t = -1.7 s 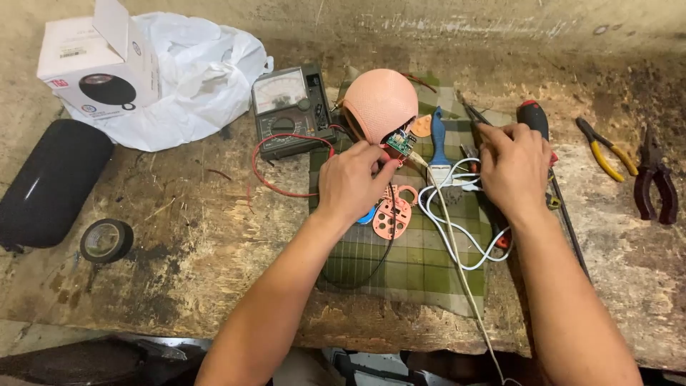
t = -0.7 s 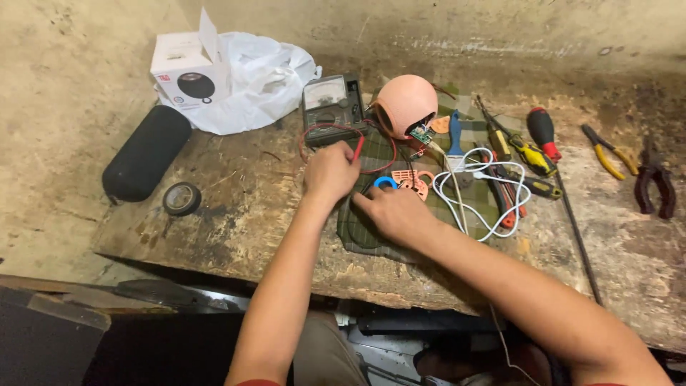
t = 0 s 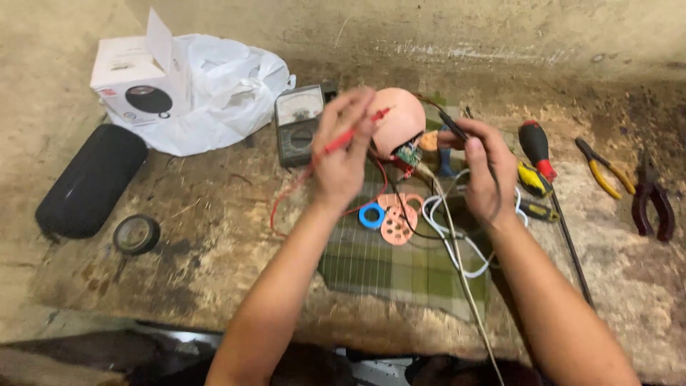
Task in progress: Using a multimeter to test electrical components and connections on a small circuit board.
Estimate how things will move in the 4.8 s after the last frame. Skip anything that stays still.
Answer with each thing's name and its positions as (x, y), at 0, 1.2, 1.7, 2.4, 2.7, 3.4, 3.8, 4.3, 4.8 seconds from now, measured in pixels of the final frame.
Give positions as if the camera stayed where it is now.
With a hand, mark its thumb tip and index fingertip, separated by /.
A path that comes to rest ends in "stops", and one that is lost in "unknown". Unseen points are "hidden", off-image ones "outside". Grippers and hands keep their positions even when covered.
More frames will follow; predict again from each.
red multimeter probe: (349, 134) (391, 144) (389, 142) (387, 144) (388, 143) (388, 143) (388, 143) (375, 140) (373, 138)
black multimeter probe: (453, 127) (443, 139) (437, 144) (435, 145) (435, 145) (435, 146) (433, 146) (458, 143) (436, 146)
left hand: (374, 120)/(374, 92) (410, 138)/(411, 134) (405, 138)/(407, 135) (405, 139)/(406, 137) (404, 139)/(404, 137) (406, 139)/(406, 136) (403, 138)/(405, 137) (396, 135)/(396, 135) (391, 131)/(393, 130)
right hand: (475, 139)/(457, 124) (430, 135)/(428, 126) (420, 142)/(420, 134) (420, 144)/(418, 137) (419, 144)/(417, 137) (417, 144)/(417, 136) (418, 143)/(416, 135) (444, 134)/(438, 127) (414, 153)/(422, 126)

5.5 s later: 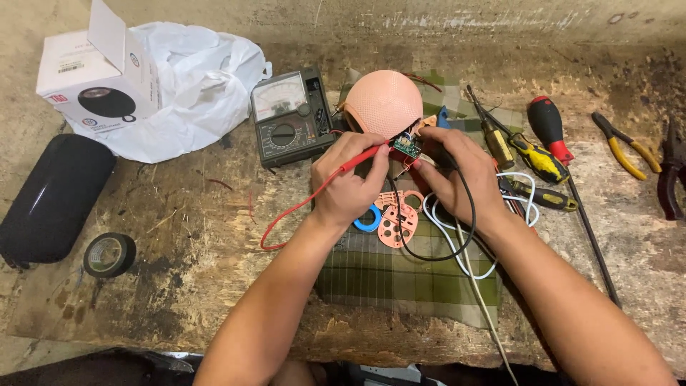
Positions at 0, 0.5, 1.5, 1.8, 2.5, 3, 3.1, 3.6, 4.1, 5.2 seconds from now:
black multimeter probe: (442, 157) (440, 154) (431, 158) stops
right hand: (416, 162)/(419, 132) (425, 155)/(423, 136) (413, 158)/(412, 146) (413, 156)/(412, 146) (413, 157)/(411, 145) (413, 157)/(410, 146) stops

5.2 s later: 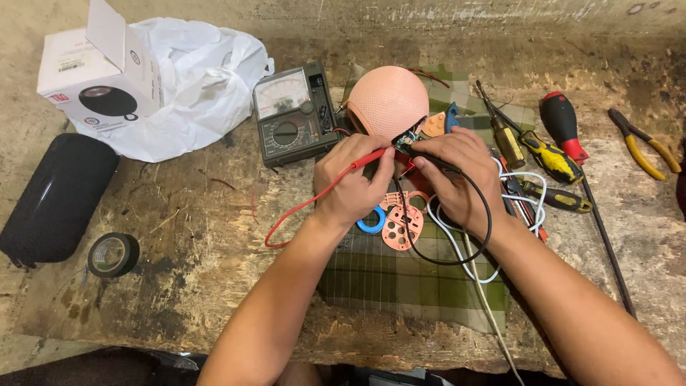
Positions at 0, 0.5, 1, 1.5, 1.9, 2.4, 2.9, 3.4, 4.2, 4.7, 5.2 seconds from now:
black multimeter probe: (434, 159) (440, 160) (440, 164) (438, 164) (436, 163) (436, 163) (436, 164) (468, 153) (445, 151) (451, 152) (444, 161)
right hand: (416, 157)/(411, 147) (421, 159)/(416, 149) (419, 163)/(414, 153) (417, 163)/(413, 153) (417, 162)/(412, 152) (415, 161)/(411, 151) (414, 162)/(412, 152) (451, 144)/(441, 128) (416, 166)/(424, 130) (443, 151)/(440, 129) (426, 155)/(423, 147)

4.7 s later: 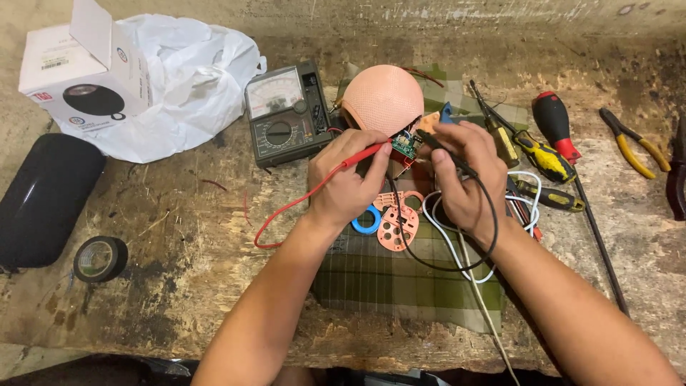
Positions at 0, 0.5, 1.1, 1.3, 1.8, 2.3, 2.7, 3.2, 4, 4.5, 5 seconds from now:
black multimeter probe: (446, 152) (440, 161) (438, 161) (437, 161) (435, 160) (435, 161) (434, 161) (435, 160) (437, 157) (454, 148) (454, 149)
right hand: (439, 151)/(435, 129) (421, 155)/(418, 147) (419, 156)/(417, 146) (419, 156)/(417, 146) (418, 157)/(415, 147) (417, 156)/(414, 150) (417, 158)/(414, 151) (417, 157)/(414, 150) (416, 160)/(416, 138) (427, 149)/(426, 132) (426, 149)/(426, 132)

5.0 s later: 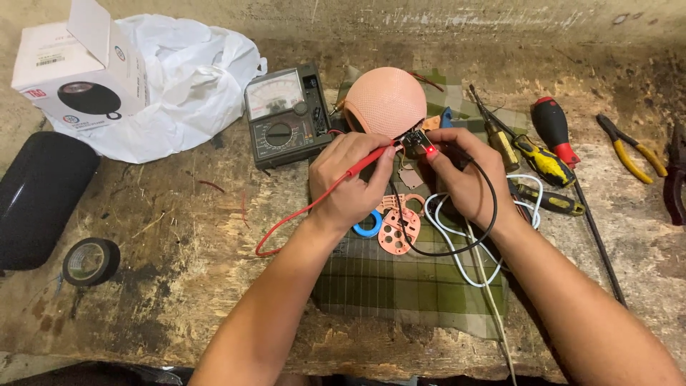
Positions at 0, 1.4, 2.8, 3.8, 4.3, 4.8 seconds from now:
red multimeter probe: (367, 161) (387, 162) stops
black multimeter probe: (456, 152) (466, 143) (473, 138) (468, 140) (464, 137) (464, 134)
left hand: (393, 144)/(390, 145) (404, 154)/(412, 137) stops
right hand: (428, 152)/(427, 135) (428, 150)/(435, 132) (454, 129)/(446, 123) (448, 127)/(439, 122) (444, 125)/(441, 123) (444, 127)/(442, 127)

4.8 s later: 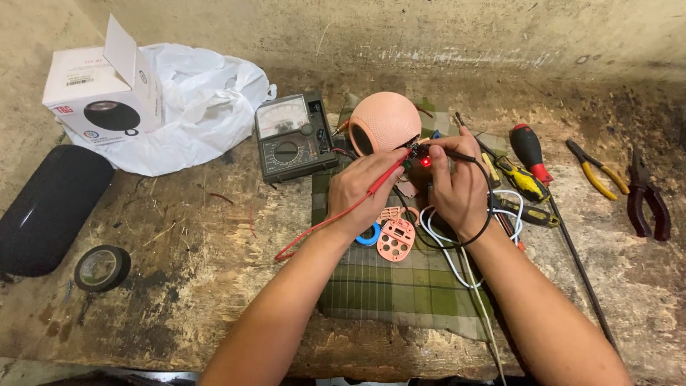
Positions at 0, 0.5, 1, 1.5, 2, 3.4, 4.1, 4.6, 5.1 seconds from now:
red multimeter probe: (386, 175) (381, 175) (402, 224) (466, 155) (457, 173) (451, 172) (455, 170) stops
black multimeter probe: (452, 153) (472, 152) (435, 191) (380, 173) (382, 170) stops
left hand: (403, 167)/(412, 153) (400, 171)/(404, 162) (409, 194)/(418, 180) (402, 163)/(401, 155) (397, 163)/(392, 160) (401, 167)/(403, 156) stops
right hand: (435, 147)/(433, 147) (458, 144)/(454, 137) (416, 188)/(420, 170) (447, 154)/(448, 142) (430, 157)/(426, 153) stops

